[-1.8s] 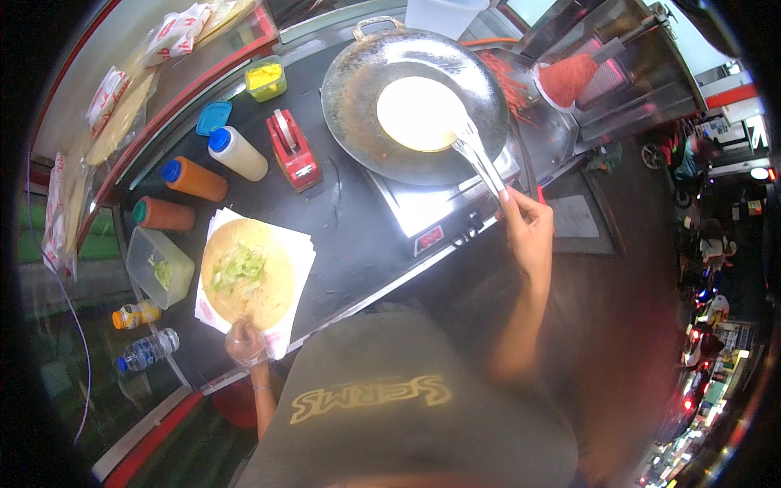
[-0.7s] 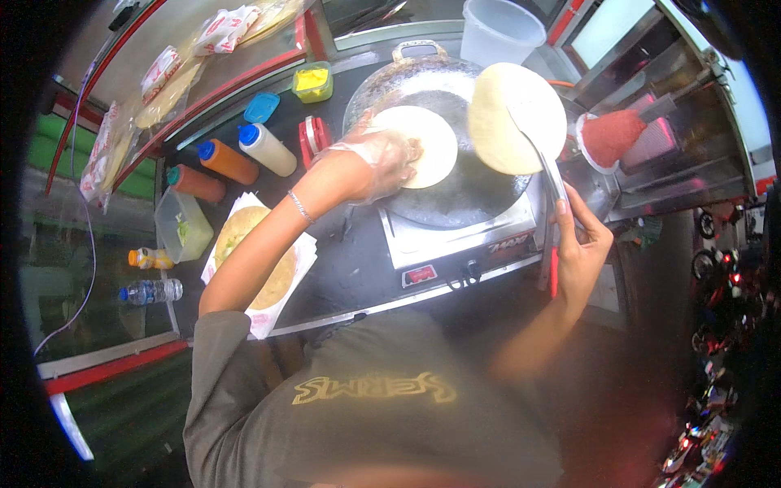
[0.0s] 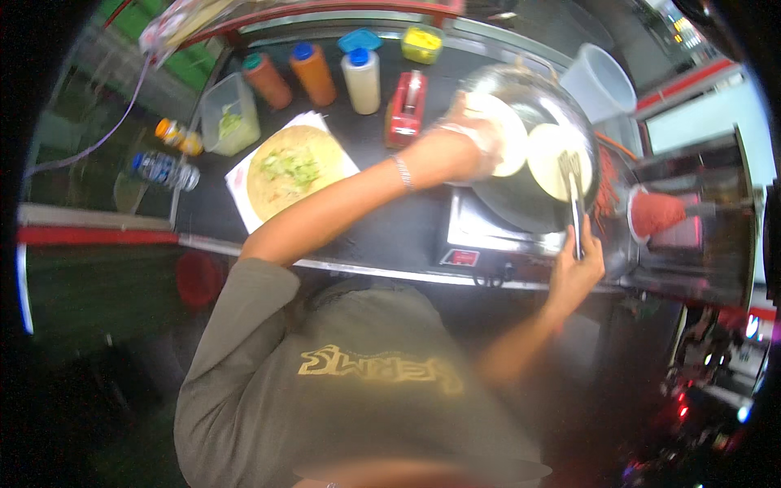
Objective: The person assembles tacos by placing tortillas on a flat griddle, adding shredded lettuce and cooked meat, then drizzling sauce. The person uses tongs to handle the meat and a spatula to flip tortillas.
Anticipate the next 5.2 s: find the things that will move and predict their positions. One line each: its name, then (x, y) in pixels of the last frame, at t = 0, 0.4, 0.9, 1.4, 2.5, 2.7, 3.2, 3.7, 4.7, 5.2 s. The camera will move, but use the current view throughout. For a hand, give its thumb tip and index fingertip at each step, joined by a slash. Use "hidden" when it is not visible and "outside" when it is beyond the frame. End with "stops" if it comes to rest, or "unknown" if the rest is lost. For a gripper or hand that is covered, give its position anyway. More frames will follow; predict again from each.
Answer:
metal slotted tongs: (575, 205) (548, 205) (499, 205) (595, 279) (584, 172) (583, 177) (650, 182) (358, 196) (346, 209) (634, 241)
bunch of red meat strips: hidden hidden hidden hidden hidden hidden (647, 159) (333, 180) (300, 199) (292, 196)
left hand: (491, 163)/(487, 152) (356, 97)/(359, 90) (250, 141)/(248, 133) (240, 117)/(239, 106) (226, 177)/(223, 178) (227, 177)/(226, 180) (233, 180)/(230, 178) (291, 207)/(287, 165) (273, 205)/(275, 189) (227, 182)/(228, 179)
right hand: (573, 233)/(588, 216) (589, 246)/(608, 238) (471, 259)/(501, 249) (587, 289)/(599, 292) (584, 186)/(576, 191) (586, 186)/(580, 184) (650, 218)/(651, 207) (398, 221)/(391, 196) (357, 233)/(354, 210) (623, 256)/(635, 253)

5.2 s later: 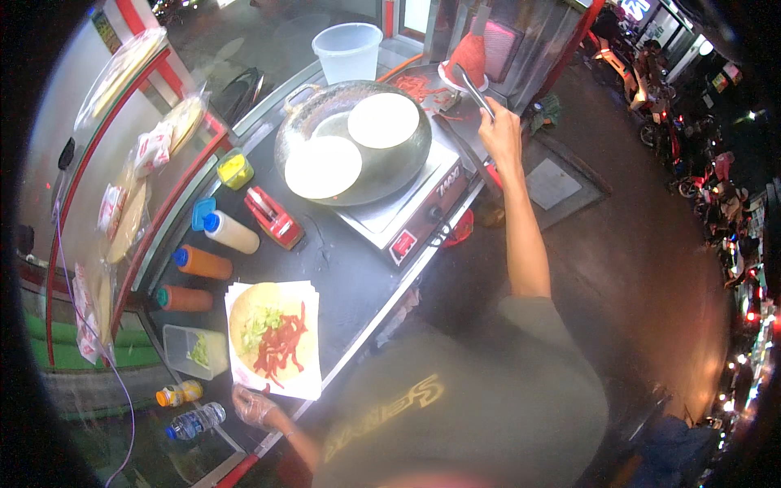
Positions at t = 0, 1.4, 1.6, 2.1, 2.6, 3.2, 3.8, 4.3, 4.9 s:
metal slotted tongs: (475, 94) (500, 106) (466, 115) (436, 98) (370, 152) (306, 311) (380, 213) (510, 127) (480, 127)
small pinch of red meat strips: hidden hidden hidden hidden (323, 161) (281, 326) (281, 326) (281, 326) hidden
left hand: (239, 387)/(238, 386) (249, 387)/(241, 389) (239, 390)/(240, 392) (244, 391)/(239, 392) (261, 377)/(247, 376) (281, 387)/(274, 382) (283, 382)/(283, 387) (301, 365)/(288, 361) (260, 276)/(220, 274)
right hand: (482, 110)/(486, 98) (505, 122)/(509, 113) (477, 128)/(479, 123) (446, 112)/(442, 101) (418, 163)/(399, 143) (342, 306)/(318, 296) (414, 232)/(404, 206) (524, 145)/(530, 137) (503, 120)/(508, 113)

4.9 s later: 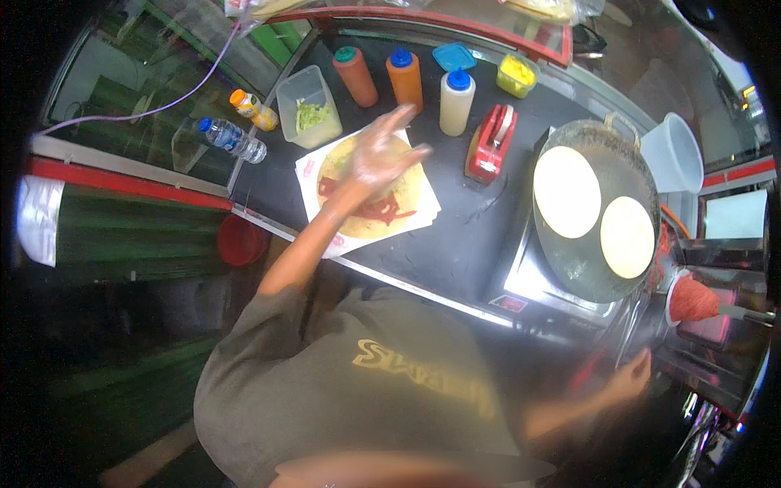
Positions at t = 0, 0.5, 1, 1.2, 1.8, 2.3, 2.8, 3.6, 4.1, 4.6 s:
white sauce squeeze bottle with blue cap: (456, 102) (451, 162) (414, 173) (426, 176) (415, 208) (433, 172) (416, 140) (353, 149) (339, 139) (375, 141)
left hand: (426, 155)/(407, 108) (449, 178)/(451, 117) (286, 192)/(287, 180) (291, 196)/(294, 191) stops
right hand: (644, 350)/(650, 351) (489, 211)/(456, 189) (403, 162)/(445, 139) (417, 174)/(459, 159) (410, 196)/(444, 179) (426, 163)/(474, 151) (411, 134)/(450, 121) (359, 129)/(386, 108) (346, 125)/(370, 109) (384, 128)/(416, 111)

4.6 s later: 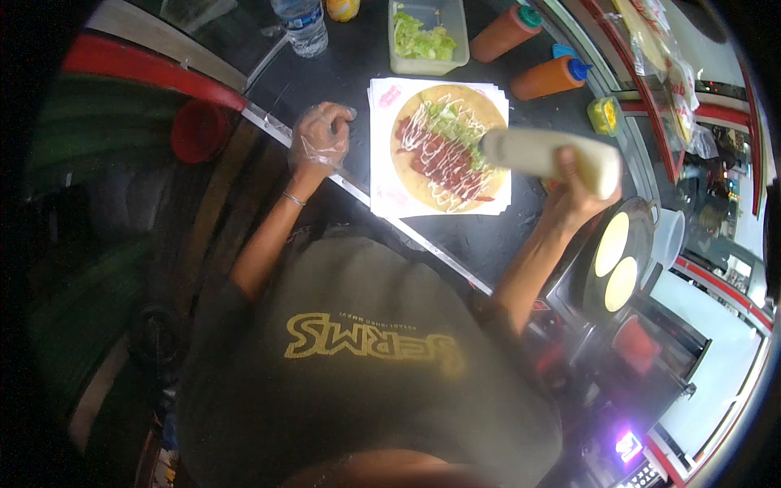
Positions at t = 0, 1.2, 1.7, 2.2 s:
white sauce squeeze bottle with blue cap: (550, 156) (568, 131) (560, 138) (560, 138)
red sauce squeeze bottle with green cap: (505, 34) (505, 34) (497, 23) (617, 247)
left hand: (341, 121)/(346, 118) (569, 144)/(568, 107) (527, 40)/outside (351, 117)/(349, 97)
right hand: (560, 146)/(583, 144) (509, 293)/(545, 292) (509, 254)/(523, 232) (572, 225)/(608, 215)

